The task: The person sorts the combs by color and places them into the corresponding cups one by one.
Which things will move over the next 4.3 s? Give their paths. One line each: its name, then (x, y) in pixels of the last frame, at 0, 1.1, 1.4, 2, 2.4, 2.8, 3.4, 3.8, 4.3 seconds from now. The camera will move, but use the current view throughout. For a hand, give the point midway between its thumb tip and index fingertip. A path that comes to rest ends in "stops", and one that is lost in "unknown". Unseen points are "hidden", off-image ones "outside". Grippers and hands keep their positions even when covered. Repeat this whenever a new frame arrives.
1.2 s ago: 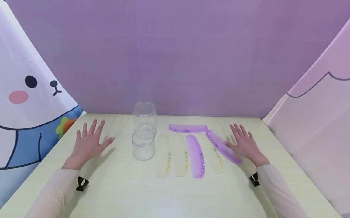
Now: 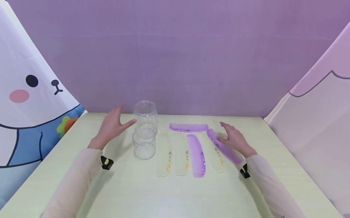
purple comb: (224, 147) (224, 147) (224, 146) (223, 145) (222, 144) (222, 140) (215, 125) (205, 116) (189, 107)
left hand: (128, 112) (138, 109) stops
right hand: (218, 130) (214, 135) (213, 135) (214, 133) (216, 131) (218, 126) (214, 108) (205, 101) (192, 93)

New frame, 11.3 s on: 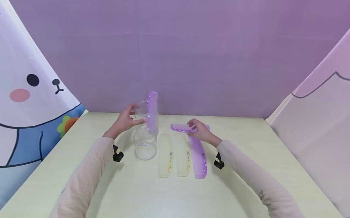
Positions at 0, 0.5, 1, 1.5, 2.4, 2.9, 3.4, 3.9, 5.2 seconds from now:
purple comb: (199, 156) (199, 156) (199, 156) (198, 156) (199, 156) (198, 155) (198, 153) (197, 142) (180, 95)
right hand: (187, 129) (191, 138) (190, 140) (189, 140) (190, 138) (191, 136) (192, 132) (193, 121) (191, 77)

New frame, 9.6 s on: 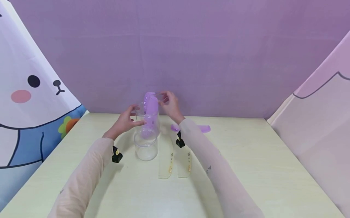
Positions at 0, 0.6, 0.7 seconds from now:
right hand: (159, 98) (174, 106) (176, 110)

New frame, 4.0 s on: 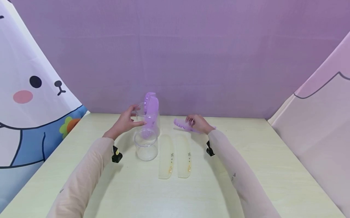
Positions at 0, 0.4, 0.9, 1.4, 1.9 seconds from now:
purple comb: (194, 127) (191, 123) (189, 116) (186, 107) (179, 96)
right hand: (188, 124) (187, 120) (188, 110) (188, 101) (184, 92)

